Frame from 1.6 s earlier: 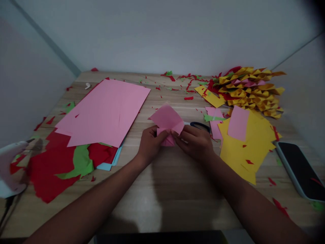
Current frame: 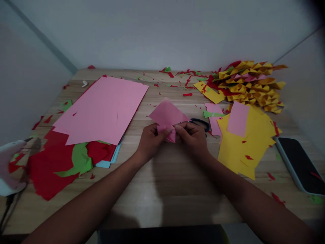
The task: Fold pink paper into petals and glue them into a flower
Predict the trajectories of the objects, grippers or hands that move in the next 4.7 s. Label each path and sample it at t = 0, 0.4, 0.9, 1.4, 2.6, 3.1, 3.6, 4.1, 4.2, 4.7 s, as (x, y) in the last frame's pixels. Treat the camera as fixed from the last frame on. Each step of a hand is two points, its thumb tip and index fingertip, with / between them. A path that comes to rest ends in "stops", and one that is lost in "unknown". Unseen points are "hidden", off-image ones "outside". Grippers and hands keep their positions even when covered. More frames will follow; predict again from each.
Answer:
folded pink paper petal: (168, 119) (172, 122) (176, 118) (181, 124) (180, 122) (180, 123) (178, 122) (174, 159) (173, 163) (173, 175)
left hand: (175, 129)/(169, 134) (173, 128)/(170, 133) (172, 127)/(173, 138) (171, 129)/(170, 129) (166, 135)/(171, 136) (173, 129)/(169, 131) (169, 126)/(167, 129) (161, 149)/(166, 148) (159, 154)/(165, 152) (167, 188)/(170, 177)
right hand: (175, 127)/(175, 134) (176, 126)/(177, 131) (174, 126)/(175, 123) (173, 129)/(174, 131) (173, 129)/(174, 124) (173, 128)/(176, 129) (176, 126)/(178, 127) (191, 134)/(189, 137) (184, 146)/(182, 145) (172, 167)/(171, 166)

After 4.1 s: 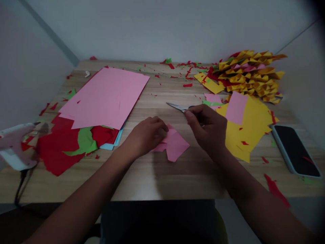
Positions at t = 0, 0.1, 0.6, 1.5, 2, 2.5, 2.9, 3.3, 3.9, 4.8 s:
folded pink paper petal: (172, 142) (172, 144) (171, 157) (171, 156) (171, 157) (170, 157) (170, 157) (168, 158) (167, 159) (168, 155)
left hand: (161, 133)/(166, 133) (158, 137)/(164, 135) (166, 168)/(169, 159) (162, 162)/(166, 151) (163, 163)/(162, 154) (163, 163)/(164, 152) (163, 163)/(164, 152) (165, 164)/(162, 150) (163, 166)/(162, 151) (162, 173)/(162, 162)
right hand: (188, 115)/(186, 118) (182, 126)/(180, 127) (171, 151)/(170, 150) (174, 158)/(167, 155) (176, 155)/(170, 152) (175, 158)/(167, 154) (174, 158)/(167, 154) (172, 159)/(164, 156) (173, 159)/(166, 155) (178, 167)/(175, 165)

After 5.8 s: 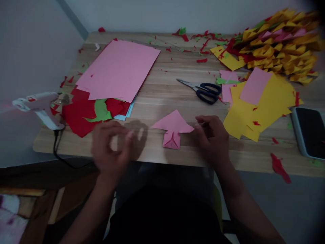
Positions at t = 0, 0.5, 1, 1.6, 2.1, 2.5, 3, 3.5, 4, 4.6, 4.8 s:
white hot glue gun: (42, 106) (43, 104) (167, 138) (206, 137) (195, 147) (188, 144) (191, 143) (192, 144) (189, 144) (185, 144) (185, 143)
left hand: (133, 133)/(129, 132) (60, 113)/(57, 120) (150, 147)/(150, 142) (168, 139)/(163, 130) (168, 139)/(167, 134) (165, 139)/(164, 133) (164, 139)/(164, 133) stops
right hand: (198, 127)/(197, 120) (196, 127)/(196, 122) (136, 172)/(139, 147) (203, 143)/(192, 147) (192, 155)/(193, 168) (186, 152)/(189, 164) (188, 153)/(188, 156) (189, 154)/(188, 155) unknown

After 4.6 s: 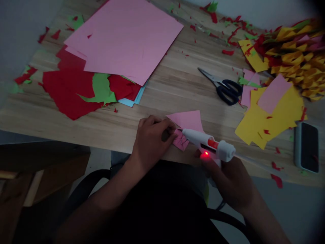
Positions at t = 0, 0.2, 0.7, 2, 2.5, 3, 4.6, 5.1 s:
white hot glue gun: (209, 146) (210, 145) (211, 144) (211, 144) (219, 143) hidden (214, 143) (212, 146)
right hand: (202, 155)/(200, 163) (202, 153)/(205, 167) (205, 153)/(211, 171) (204, 152)/(211, 173) (208, 152)/(211, 172) unknown

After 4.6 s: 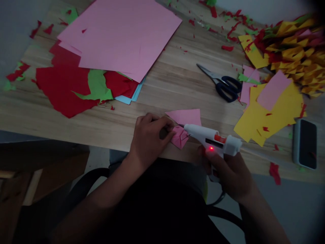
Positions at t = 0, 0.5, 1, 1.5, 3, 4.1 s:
white hot glue gun: (213, 140) (212, 144) (215, 143) (224, 150) (221, 149) (232, 155)
left hand: (174, 131)/(173, 127) (174, 131)/(173, 127) (173, 131)/(173, 127) (174, 130)/(177, 125) (179, 141)/(180, 140) (179, 140)/(180, 138)
right hand: (205, 149)/(206, 166) (202, 153)/(208, 170) (204, 152)/(209, 171) (212, 157)/(209, 163) (211, 156)/(212, 169) (219, 161)/(214, 166)

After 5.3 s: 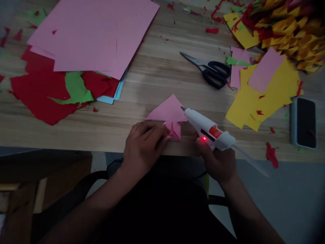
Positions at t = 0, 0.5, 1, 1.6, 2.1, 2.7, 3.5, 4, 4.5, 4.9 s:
white hot glue gun: (207, 131) (205, 132) (201, 133) (198, 134) (201, 134) (202, 135) (198, 131) (216, 133) (215, 137) (212, 141)
left hand: (168, 135)/(167, 133) (167, 135)/(168, 134) (166, 135)/(168, 133) (167, 135)/(168, 133) (168, 134)/(168, 133) (167, 134)/(168, 133) (166, 135)/(169, 134) (146, 127)/(148, 134) (176, 128)/(162, 122) (164, 127)/(161, 124)
right hand: (196, 138)/(196, 147) (194, 139)/(195, 147) (192, 140)/(192, 145) (190, 140)/(191, 145) (192, 142)/(193, 144) (193, 142)/(194, 148) (188, 140)/(191, 146) (198, 142)/(196, 140) (199, 145)/(197, 146) (200, 150)/(199, 151)

